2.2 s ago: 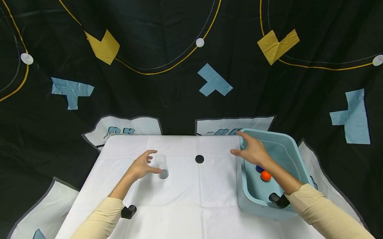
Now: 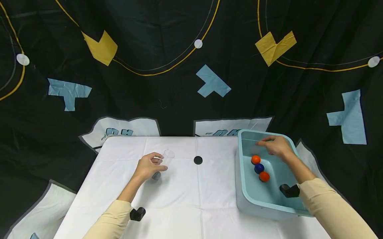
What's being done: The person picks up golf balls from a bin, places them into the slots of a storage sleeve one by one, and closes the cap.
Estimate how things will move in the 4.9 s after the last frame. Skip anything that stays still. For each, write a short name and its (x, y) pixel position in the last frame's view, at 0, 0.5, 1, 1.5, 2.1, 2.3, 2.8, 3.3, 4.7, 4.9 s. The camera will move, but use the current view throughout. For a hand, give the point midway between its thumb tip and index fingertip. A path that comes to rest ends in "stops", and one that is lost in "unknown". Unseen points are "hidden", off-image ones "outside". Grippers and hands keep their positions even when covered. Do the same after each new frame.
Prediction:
clear plastic tube sleeve: (162, 165) (163, 166) (165, 168) (165, 168) (165, 166) (164, 166) (165, 167) (166, 166) (183, 163) (185, 163)
orange golf ball: (264, 177) (264, 177) (264, 177) (264, 177) (264, 177) (264, 177) (265, 171) (264, 158) (220, 147) (215, 147)
left hand: (166, 163) (167, 165) (167, 166) (168, 167) (168, 165) (168, 165) (168, 165) (170, 165) (188, 162) (190, 162)
right hand: (260, 143) (265, 158) (266, 166) (266, 170) (264, 174) (264, 174) (264, 168) (262, 156) (218, 144) (213, 146)

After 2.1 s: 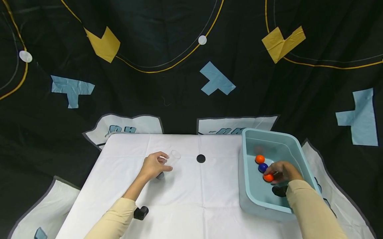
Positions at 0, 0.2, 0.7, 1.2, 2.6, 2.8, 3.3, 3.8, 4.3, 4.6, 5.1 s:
clear plastic tube sleeve: (168, 165) (167, 165) (167, 165) (169, 165) (185, 161) (188, 162) (191, 162) (191, 161) (190, 160) (186, 160) (182, 159)
orange golf ball: (269, 177) (269, 178) (270, 172) (269, 158) (224, 147) (218, 147) (209, 151) (204, 152) (197, 156) (179, 169) (175, 168)
left hand: (171, 163) (171, 164) (171, 164) (172, 163) (190, 160) (193, 161) (197, 161) (196, 160) (195, 159) (191, 159) (187, 159)
right hand: (268, 174) (269, 174) (268, 168) (267, 156) (222, 144) (216, 145) (208, 148) (203, 149) (202, 150) (208, 148) (237, 139)

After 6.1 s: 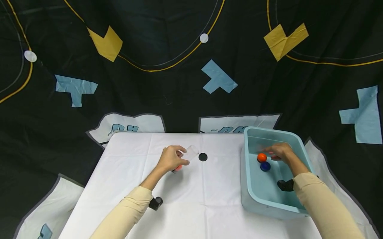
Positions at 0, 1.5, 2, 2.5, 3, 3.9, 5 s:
blue golf ball: (265, 166) (265, 166) (265, 167) (267, 160) (262, 144) (222, 145) (204, 154)
left hand: (188, 158) (187, 158) (187, 158) (187, 158) (189, 158) (194, 160) (196, 161)
right hand: (268, 150) (268, 163) (268, 164) (269, 157) (262, 140) (221, 143) (203, 150)

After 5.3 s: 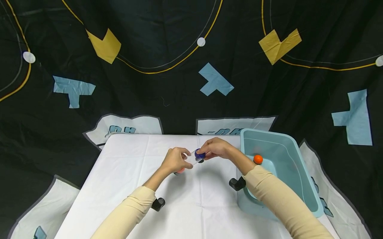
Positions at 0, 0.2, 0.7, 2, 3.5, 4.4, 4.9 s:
clear plastic tube sleeve: (188, 162) (188, 162) (186, 163) (183, 163) stops
orange golf ball: (180, 169) (180, 169) (179, 170) (176, 170) stops
blue golf ball: (200, 155) (198, 155) (187, 162) (184, 162) (181, 163) stops
left hand: (192, 162) (192, 162) (191, 163) (188, 163) stops
right hand: (199, 152) (200, 154) (202, 150) (259, 140) (263, 158) (260, 158) (261, 152)

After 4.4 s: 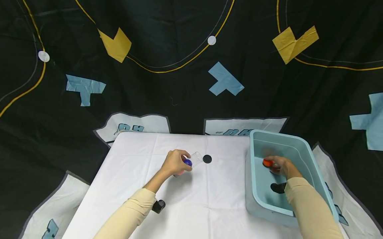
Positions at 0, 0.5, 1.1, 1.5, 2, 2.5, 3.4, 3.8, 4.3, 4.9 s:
blue golf ball: (187, 163) (188, 163) (191, 163) (191, 163) (193, 162) (194, 163) (195, 161) (195, 161) (194, 161) (182, 160)
orange golf ball: (267, 163) (271, 157) (272, 145) (264, 137) (239, 142) (217, 150) (208, 155) (208, 154) (202, 157) (190, 156)
left hand: (192, 164) (193, 164) (195, 164) (195, 164) (198, 163) (199, 164) (200, 162) (200, 162) (199, 163) (187, 162)
right hand: (269, 161) (271, 154) (271, 143) (263, 136) (239, 140) (217, 150) (207, 155) (207, 154) (208, 154) (212, 152)

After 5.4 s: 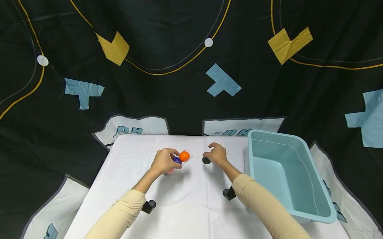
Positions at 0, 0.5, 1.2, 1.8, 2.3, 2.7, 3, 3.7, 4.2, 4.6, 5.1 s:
clear plastic tube sleeve: (177, 161) (177, 162) (178, 161) (178, 162) (180, 164) (182, 166) (184, 168) (191, 170) (194, 170) stops
orange golf ball: (171, 170) (171, 170) (171, 170) (171, 171) (175, 173) (176, 175) (178, 176) (185, 178) (188, 178) stops
blue golf ball: (177, 161) (177, 161) (178, 161) (178, 162) (180, 164) (182, 165) (184, 167) (191, 169) (194, 170) stops
orange golf ball: (184, 156) (184, 156) (185, 157) (185, 156) (186, 158) (188, 160) (191, 162) (197, 164) (200, 165) stops
left hand: (182, 162) (182, 163) (182, 162) (182, 163) (185, 164) (186, 166) (188, 168) (195, 170) (199, 171) stops
right hand: (208, 151) (208, 154) (207, 158) (207, 160) (206, 160) (202, 157) (203, 159) (205, 162) stops

